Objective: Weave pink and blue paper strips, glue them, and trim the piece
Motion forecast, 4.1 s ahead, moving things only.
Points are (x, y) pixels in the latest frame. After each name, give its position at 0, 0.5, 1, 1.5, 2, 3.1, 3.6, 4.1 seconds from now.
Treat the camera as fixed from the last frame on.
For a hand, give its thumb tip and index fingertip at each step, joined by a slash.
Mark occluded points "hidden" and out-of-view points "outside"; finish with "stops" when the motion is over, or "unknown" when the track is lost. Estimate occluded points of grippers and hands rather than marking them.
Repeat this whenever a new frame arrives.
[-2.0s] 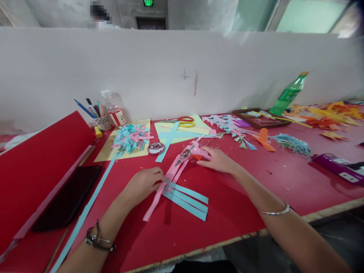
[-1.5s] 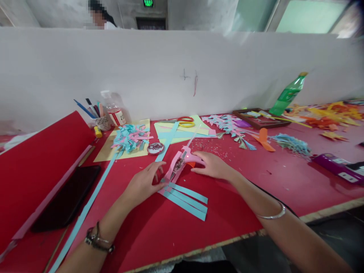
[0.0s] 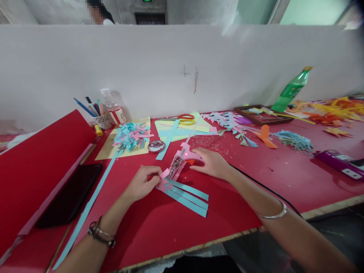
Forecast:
pink hot glue gun: (183, 155) (182, 157) (183, 155) (187, 151) (192, 148) (200, 136) (183, 156) (182, 157)
right hand: (191, 167)/(189, 151) (192, 166)/(188, 153) (194, 162)/(190, 152) (197, 157)/(194, 150) (203, 152)/(199, 144) (208, 146)/(206, 136) (194, 162)/(190, 151) (193, 163)/(188, 153)

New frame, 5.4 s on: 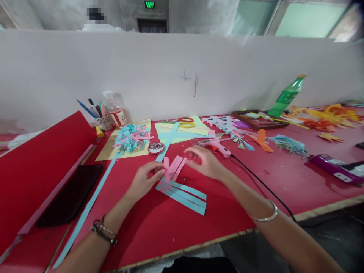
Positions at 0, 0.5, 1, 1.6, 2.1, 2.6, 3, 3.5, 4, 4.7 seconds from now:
left hand: (164, 169)/(165, 169) (165, 177)/(168, 165) (166, 178)/(169, 167) (166, 180)/(165, 176) (164, 181)/(165, 179) (165, 181)/(165, 181) (165, 180)/(169, 176) (165, 179)/(172, 171) (165, 180)/(172, 171) (162, 180)/(168, 183)
right hand: (187, 159)/(185, 153) (176, 156)/(179, 158) (179, 156)/(181, 158) (174, 175)/(168, 178) (179, 171)/(172, 174) (183, 163)/(178, 166) (183, 163)/(177, 164) (184, 161)/(179, 163) (186, 162)/(176, 164) (183, 173)/(169, 180)

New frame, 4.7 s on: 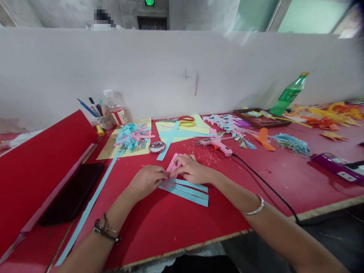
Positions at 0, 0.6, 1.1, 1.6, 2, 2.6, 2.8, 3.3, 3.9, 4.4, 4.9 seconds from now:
left hand: (163, 179)/(168, 182) (160, 180)/(168, 183) (160, 181)/(170, 182) (160, 181)/(171, 180) (160, 181)/(172, 179) (165, 181)/(171, 180) (165, 181)/(171, 180) (169, 183)/(172, 177) (168, 182)/(174, 177) (167, 177)/(169, 172) (172, 183)/(168, 173)
right hand: (184, 172)/(170, 179) (185, 167)/(171, 170) (186, 164)/(172, 165) (185, 167)/(172, 168) (187, 161)/(174, 162) (193, 156)/(180, 152) (189, 163)/(175, 166) (187, 163)/(177, 165) (187, 162)/(178, 160) (190, 155)/(183, 153) (187, 163)/(177, 161)

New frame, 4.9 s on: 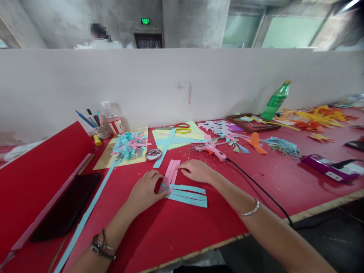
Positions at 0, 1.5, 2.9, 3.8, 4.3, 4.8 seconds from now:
woven pink and blue paper strips: (173, 187) (179, 197) (168, 177) (170, 182) (170, 185) (170, 188)
left hand: (169, 190)/(165, 180) (169, 195)/(172, 182) (165, 177)/(160, 188) (168, 182)/(167, 186) (170, 190)/(165, 192) (170, 189)/(166, 192)
right hand: (183, 170)/(174, 168) (184, 164)/(180, 166) (173, 179)/(179, 186) (172, 186)/(180, 190) (172, 189)/(179, 194) (173, 191)/(177, 196)

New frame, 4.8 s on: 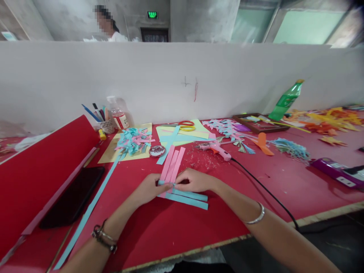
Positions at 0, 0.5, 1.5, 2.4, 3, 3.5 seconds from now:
woven pink and blue paper strips: (173, 184) (174, 182) (170, 181) (167, 175) (163, 168) (161, 162)
pink hot glue gun: (216, 147) (216, 147) (216, 147) (216, 147) (215, 146) (222, 140)
left hand: (173, 185)/(169, 189) (173, 183)/(172, 186) (174, 183)/(158, 191) (167, 176)/(155, 186) (167, 174)/(162, 185) (156, 163)/(159, 168)
right hand: (176, 188)/(180, 193) (176, 184)/(184, 189) (175, 185)/(175, 190) (182, 165)/(187, 173) (221, 155)/(222, 153) (226, 149)/(226, 145)

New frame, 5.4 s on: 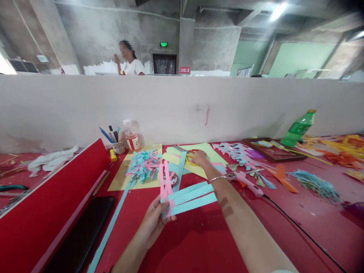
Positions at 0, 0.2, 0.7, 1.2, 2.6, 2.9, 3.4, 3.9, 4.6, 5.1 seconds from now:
woven pink and blue paper strips: (175, 196) (173, 198) (171, 200) (170, 199) (164, 195) (159, 189) (160, 190) (159, 189) stops
scissors with red and yellow handles: hidden (188, 153) (201, 161) (199, 166) (239, 166) (226, 198) (210, 216) (213, 213) (214, 212) (213, 216)
left hand: (172, 202)/(172, 195) (170, 203)/(171, 200) (166, 207)/(163, 208) (167, 207)/(164, 210) (162, 202)/(166, 203) (161, 195)/(160, 196) (165, 200)/(160, 203) unknown

